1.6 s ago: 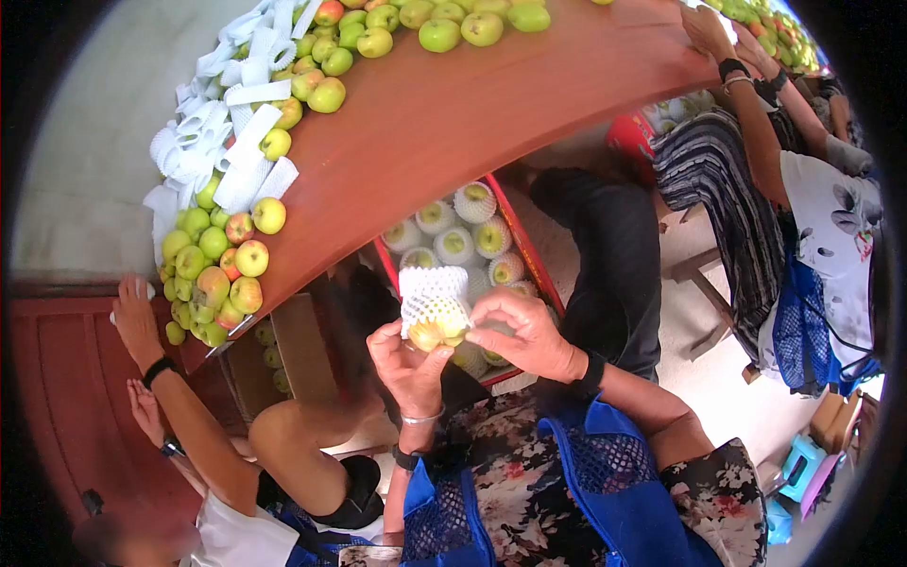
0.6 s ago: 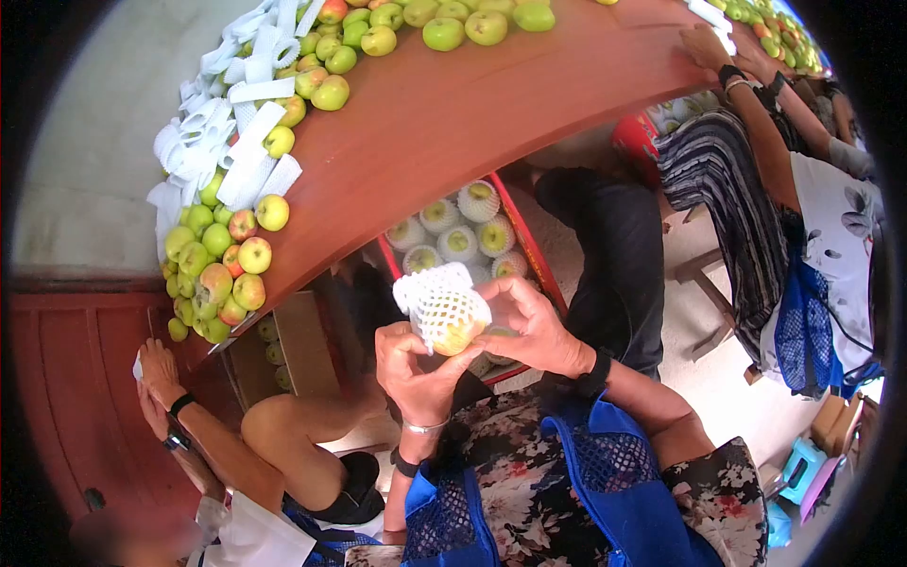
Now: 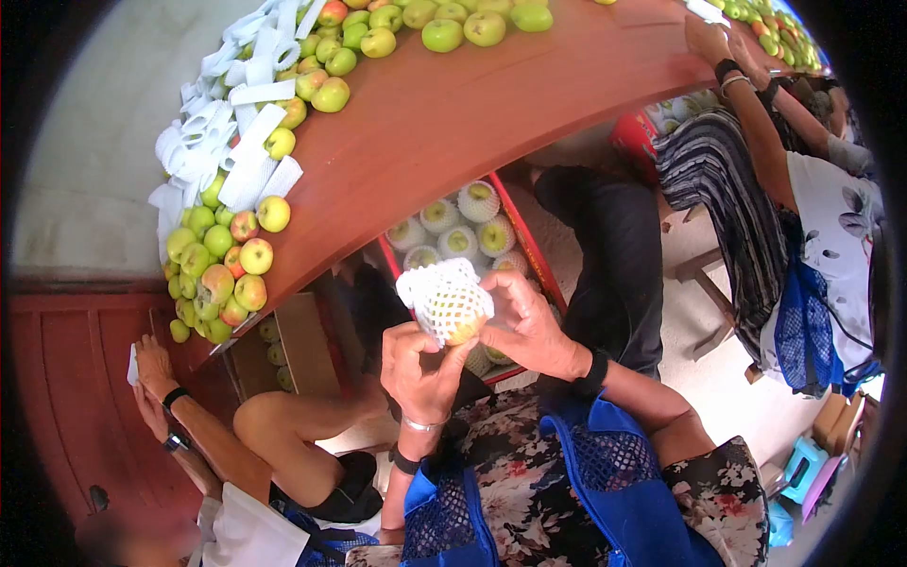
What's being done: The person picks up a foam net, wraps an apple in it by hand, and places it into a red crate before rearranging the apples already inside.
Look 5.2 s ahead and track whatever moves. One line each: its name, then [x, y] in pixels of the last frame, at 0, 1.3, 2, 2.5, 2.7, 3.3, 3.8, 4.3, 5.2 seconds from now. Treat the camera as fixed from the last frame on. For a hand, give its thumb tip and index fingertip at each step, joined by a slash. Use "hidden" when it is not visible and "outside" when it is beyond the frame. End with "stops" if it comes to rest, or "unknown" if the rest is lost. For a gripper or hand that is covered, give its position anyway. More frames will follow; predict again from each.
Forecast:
yellow-green apple: [453, 312] [429, 284] [459, 269] [454, 294] [453, 293] [472, 282] [445, 303] [450, 305] [459, 307]
white foam net sleeve: [446, 298] [422, 272] [451, 261] [447, 277] [445, 282] [465, 274] [439, 299] [446, 303] [455, 304]
left hand: [472, 338]/[434, 343] [440, 310]/[401, 289] [442, 320]/[410, 296] [435, 303]/[433, 292] [441, 308]/[439, 301] [407, 308]/[393, 285] [398, 306]/[431, 272] [446, 327]/[430, 271] [455, 321]/[439, 279]
right hand: [476, 334]/[480, 286] [445, 308]/[448, 258] [458, 297]/[476, 246] [455, 321]/[474, 264] [452, 325]/[469, 264] [480, 310]/[481, 242] [471, 313]/[473, 257] [478, 300]/[472, 287] [484, 284]/[484, 278]

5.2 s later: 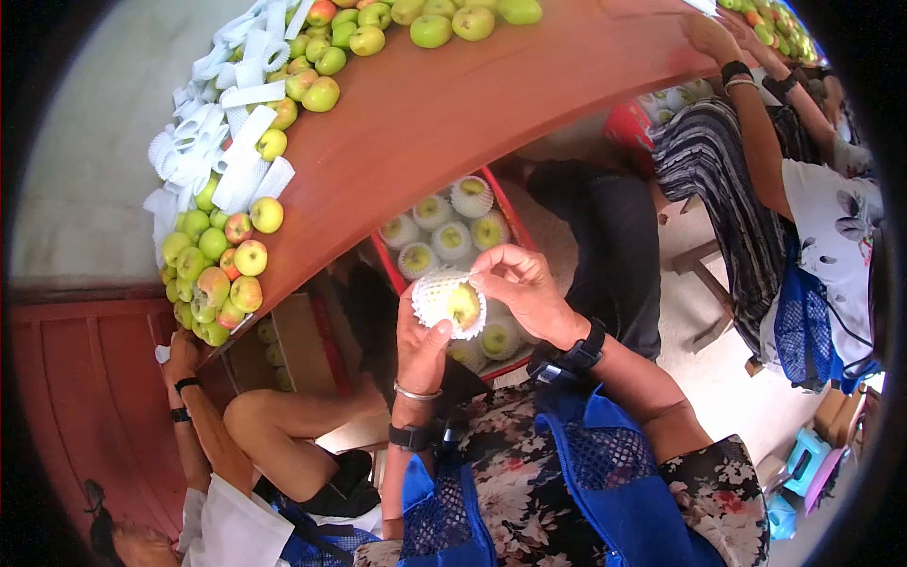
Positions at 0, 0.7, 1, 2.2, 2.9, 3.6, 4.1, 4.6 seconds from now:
yellow-green apple: [451, 305] [432, 300] [428, 295] [456, 301] [439, 304] [449, 311] stops
white foam net sleeve: [446, 302] [432, 298] [428, 293] [458, 298] [439, 302] [449, 310] stops
left hand: [446, 319]/[430, 278] [429, 319]/[417, 275] [425, 324]/[415, 273] [442, 317]/[437, 277] [426, 322]/[434, 279] [446, 330]/[433, 286] [443, 327]/[441, 288] [444, 325]/[450, 286]
right hand: [475, 282]/[475, 276] [484, 278]/[478, 250] [466, 301]/[459, 267] [479, 295]/[466, 251] [477, 278]/[460, 283] [477, 286]/[475, 291] [473, 304]/[479, 299] [475, 297]/[481, 292]

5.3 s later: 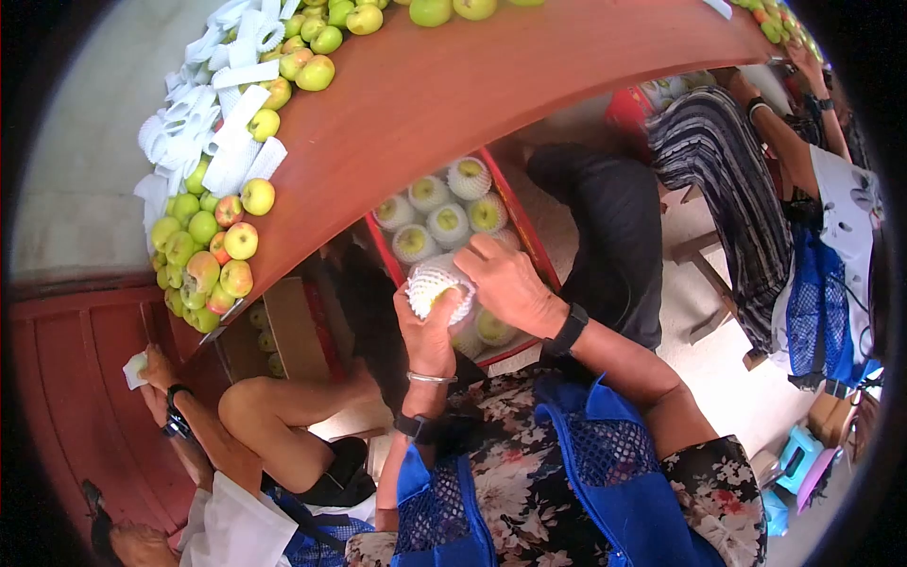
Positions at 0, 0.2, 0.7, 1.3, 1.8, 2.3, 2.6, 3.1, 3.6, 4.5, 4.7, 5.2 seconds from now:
yellow-green apple: [438, 293] [431, 294] [437, 293] [441, 300] [429, 322] [413, 364] [430, 334] [466, 258] [465, 258] hidden hidden hidden
white foam net sleeve: [438, 291] [431, 293] [437, 291] [441, 298] [428, 321] [413, 362] [430, 333] [466, 258] [465, 258] hidden hidden hidden
left hand: [447, 289]/[424, 274] [430, 292]/[424, 276] [422, 292]/[432, 268] [444, 304]/[446, 278] [427, 323]/[434, 301] [403, 375]/[414, 347] [431, 337]/[426, 314] [456, 286]/[447, 271] [477, 290]/[456, 269] [471, 236]/[460, 209] [463, 237]/[455, 213] [451, 240]/[451, 212]
right hand: [475, 271]/[461, 258] [466, 279]/[452, 264] [450, 323]/[450, 259] [451, 333]/[439, 267] [439, 353]/[424, 290] [424, 386]/[410, 343] [440, 363]/[429, 303] [468, 279]/[467, 233] [474, 273]/[468, 234] [464, 271]/[458, 239] [459, 268]/[456, 234] [454, 266]/[451, 230]

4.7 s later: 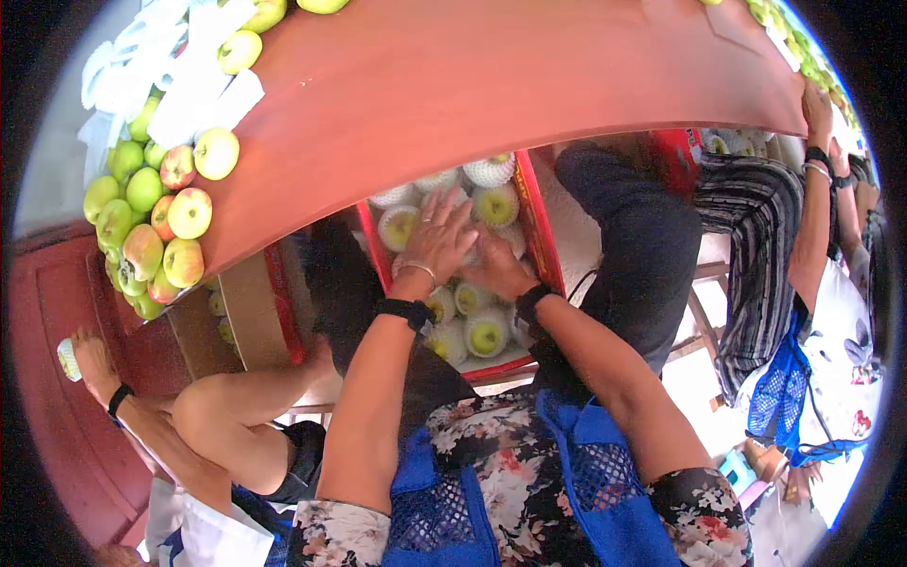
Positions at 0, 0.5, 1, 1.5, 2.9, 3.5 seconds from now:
left hand: [472, 234]/[468, 202] [455, 232]/[462, 199] [465, 235]/[476, 203] [462, 234]/[466, 211] [470, 249]/[493, 224] [465, 242]/[495, 221]
right hand: [460, 269]/[464, 227] [454, 263]/[458, 220] [467, 274]/[470, 219] [497, 269]/[506, 225] [501, 246]/[526, 197] [499, 220]/[513, 183]

